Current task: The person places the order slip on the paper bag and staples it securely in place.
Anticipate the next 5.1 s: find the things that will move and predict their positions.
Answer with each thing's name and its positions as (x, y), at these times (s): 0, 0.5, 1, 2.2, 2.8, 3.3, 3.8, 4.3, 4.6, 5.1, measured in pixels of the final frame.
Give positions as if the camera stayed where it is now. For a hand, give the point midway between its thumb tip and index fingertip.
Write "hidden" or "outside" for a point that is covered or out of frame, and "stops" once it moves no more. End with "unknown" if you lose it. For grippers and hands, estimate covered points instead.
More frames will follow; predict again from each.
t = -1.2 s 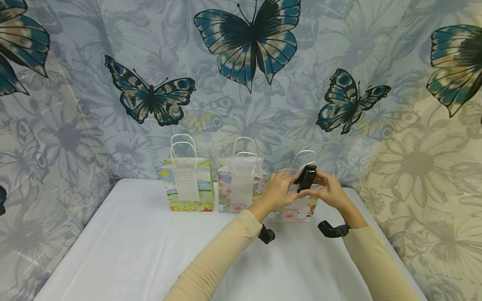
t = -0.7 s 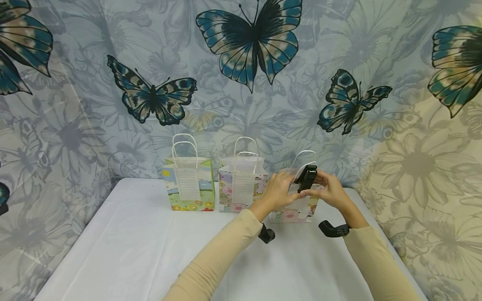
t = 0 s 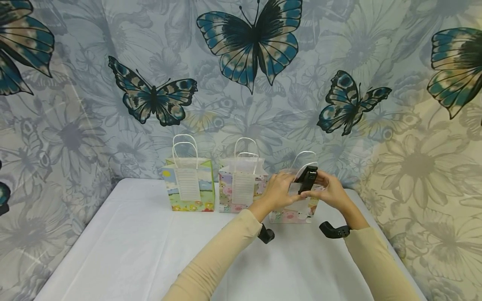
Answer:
black stapler: (308, 178) (309, 178) (308, 174) (320, 188) (315, 211) (311, 229) (310, 240) (314, 250) stops
left hand: (309, 188) (308, 185) (306, 182) (294, 190) (261, 225) (228, 235) (219, 237) stops
right hand: (310, 184) (312, 183) (311, 179) (322, 195) (317, 217) (315, 230) (319, 239) (324, 247) stops

